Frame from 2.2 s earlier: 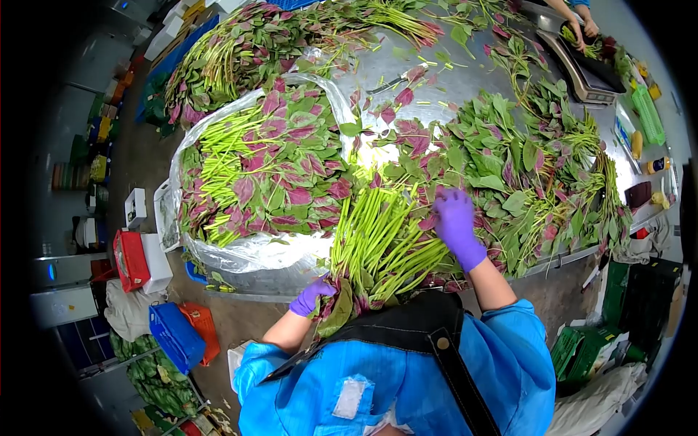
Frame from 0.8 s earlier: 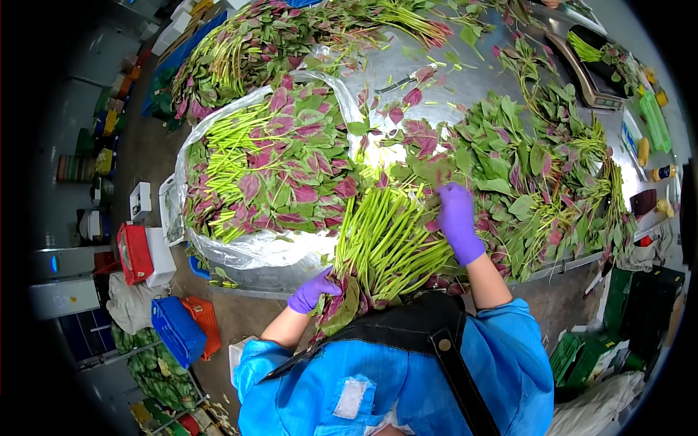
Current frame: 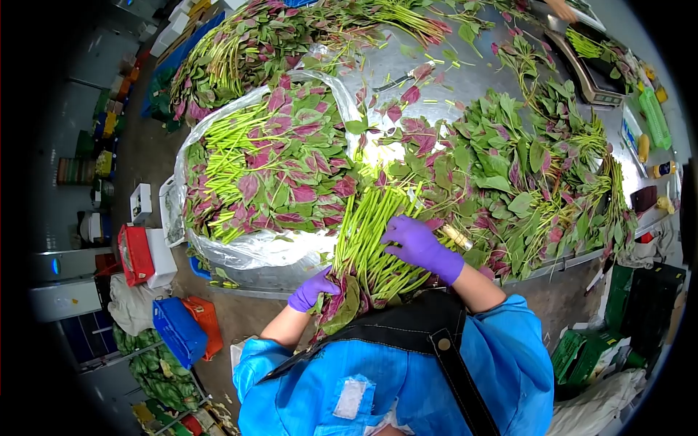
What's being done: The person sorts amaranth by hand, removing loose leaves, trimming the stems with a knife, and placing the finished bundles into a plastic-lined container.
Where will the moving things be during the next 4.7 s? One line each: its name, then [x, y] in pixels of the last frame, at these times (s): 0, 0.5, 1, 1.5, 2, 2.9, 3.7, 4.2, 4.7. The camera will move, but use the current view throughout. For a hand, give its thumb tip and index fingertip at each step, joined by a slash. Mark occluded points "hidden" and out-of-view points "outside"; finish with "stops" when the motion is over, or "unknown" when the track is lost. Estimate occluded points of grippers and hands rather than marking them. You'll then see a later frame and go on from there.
bunch of red amaranth: [373, 259] [376, 260] [375, 258] [381, 260] [368, 261] [378, 261] [379, 305] [387, 303] [375, 302]
left hand: [338, 292]/[358, 264] [338, 291]/[363, 264] [338, 293]/[358, 265] [338, 293]/[363, 273] [348, 304]/[372, 280] [335, 309]/[362, 283] [347, 328]/[377, 317] [356, 331]/[385, 323] [355, 305]/[386, 283]
right hand: [388, 246]/[388, 238] [405, 239]/[408, 229] [389, 240]/[391, 239] [425, 219]/[426, 214] [406, 271]/[406, 264] [422, 230]/[425, 207] [430, 271]/[427, 286] [424, 259]/[406, 214] [464, 330]/[444, 320]

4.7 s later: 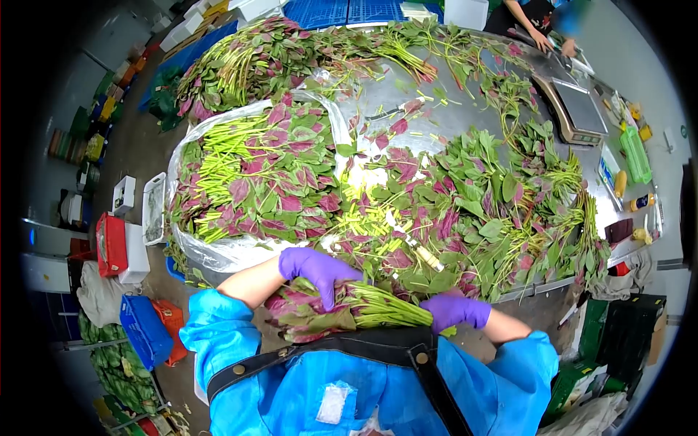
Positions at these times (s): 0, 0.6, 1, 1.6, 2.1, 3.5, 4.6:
bunch of red amaranth: [349, 307] [389, 206] [387, 225] [411, 195] [390, 209] [422, 178] [406, 147]
left hand: [331, 305]/[361, 289] [422, 283]/[426, 254] [372, 273]/[389, 270] [340, 260]/[349, 253] [377, 267]/[388, 261] [346, 226]/[353, 219] [455, 197]/[461, 187]
right hand: [434, 341]/[414, 331] [420, 285]/[407, 255] [398, 279]/[394, 267] [477, 248]/[477, 230] [394, 269]/[393, 253] [485, 233]/[486, 219] [435, 227]/[450, 184]

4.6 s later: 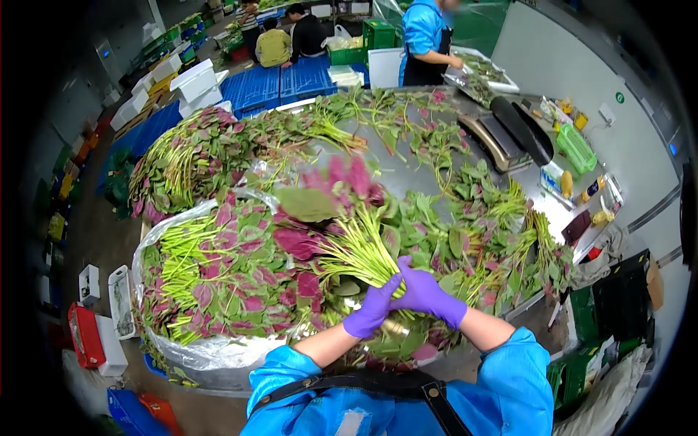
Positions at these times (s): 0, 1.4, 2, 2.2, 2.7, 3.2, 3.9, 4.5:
bunch of red amaranth: [347, 234] [318, 218] [427, 141] [389, 123] [355, 185] [355, 175] stops
wooden-handled knife with dark blade: hidden [216, 189] [257, 157] [270, 155] stops
left hand: [399, 276]/[404, 263] [235, 176]/[218, 167] [265, 157]/[248, 149] [306, 190]/[292, 183] [342, 285]/[340, 274] [300, 318]/[299, 308] [191, 334]/[189, 326] [188, 316]/[187, 307]
right hand: [388, 305]/[393, 262] [367, 237]/[348, 220] [437, 172]/[435, 159] [418, 159]/[411, 140] [401, 176]/[395, 159] [335, 235]/[314, 218] [193, 281]/[190, 262] [194, 289]/[191, 257]

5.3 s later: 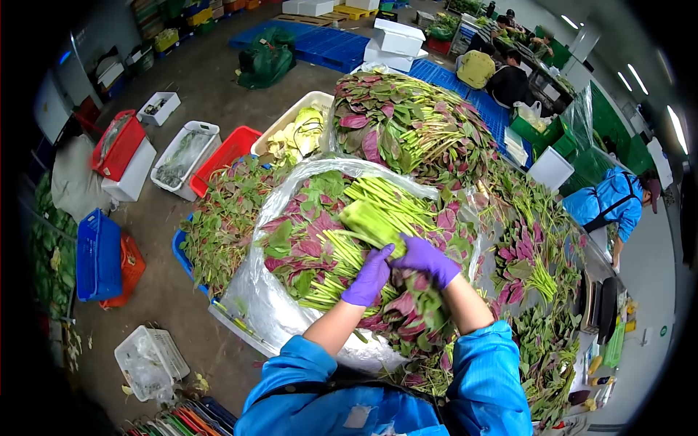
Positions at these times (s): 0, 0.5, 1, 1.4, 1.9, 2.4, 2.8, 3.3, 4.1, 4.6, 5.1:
bunch of red amaranth: [398, 262] [392, 281] [377, 301] [374, 303] [360, 318] [359, 315] [367, 308] [322, 346] [442, 366] stops
single amaranth stalk: hidden hidden hidden hidden hidden hidden hidden [330, 265] [500, 334] [576, 347] hidden
left hand: [389, 249]/[391, 239] [393, 278]/[393, 264] [358, 291]/[362, 283] [360, 298]/[365, 286] [341, 299]/[349, 285] [347, 299]/[347, 283] [352, 298]/[368, 283] [290, 343]/[317, 328] [451, 369]/[462, 353] [446, 373]/[463, 354] [447, 379]/[459, 353]
right hand: [394, 266]/[396, 240] [407, 237]/[407, 232] [403, 258]/[402, 256] [393, 281]/[389, 259] [372, 286]/[387, 245] [369, 290]/[371, 254] [363, 302]/[365, 271] [403, 263]/[402, 248] [504, 326]/[489, 318] [600, 329]/[594, 313] [464, 353]/[476, 335]

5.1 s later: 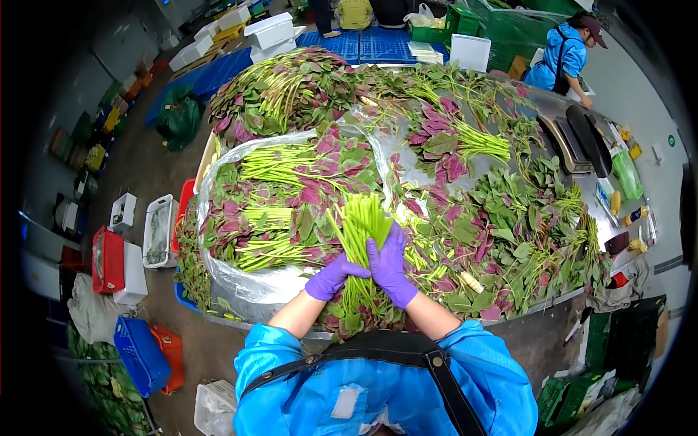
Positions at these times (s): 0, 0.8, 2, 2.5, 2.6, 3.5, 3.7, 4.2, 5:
bunch of red amaranth: [363, 262] [374, 272] [408, 290] [432, 282] [435, 287] [413, 316] [408, 319] [402, 328] [403, 333]
left hand: [367, 275]/[377, 245] [403, 273]/[398, 254] [419, 264]/[427, 225] [410, 294]/[420, 298] [424, 300]/[429, 297] [386, 345]/[402, 307] [384, 350]/[394, 310] [382, 363]/[393, 313] [385, 369]/[392, 322]
right hand: [364, 241]/[382, 220] [466, 275]/[471, 264] [446, 311]/[427, 253] [436, 308]/[428, 299] [434, 309]/[431, 295] [432, 350]/[422, 341] [438, 327]/[442, 315] [460, 290]/[459, 279] [463, 281]/[480, 254]

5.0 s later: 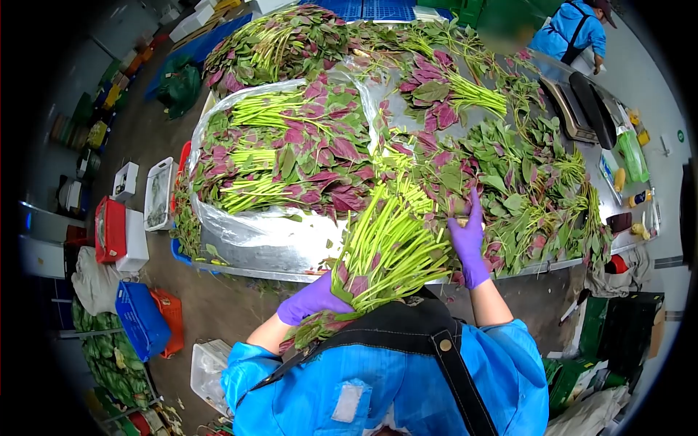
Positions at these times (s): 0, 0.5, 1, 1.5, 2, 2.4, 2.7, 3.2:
bunch of red amaranth: [374, 270] [394, 265] [391, 270] [396, 267] [379, 257] [394, 264] [394, 288] [402, 283]
left hand: [353, 309]/[364, 257] [373, 309]/[383, 261] [370, 307]/[382, 265] [363, 310]/[380, 261] unknown
right hand: [444, 221]/[463, 194] [436, 220]/[453, 188] [448, 254]/[443, 226] [468, 240]/[458, 225] [411, 264]/[414, 247] [477, 202]/[487, 184] [431, 260]/[415, 244] [427, 276]/[399, 252]

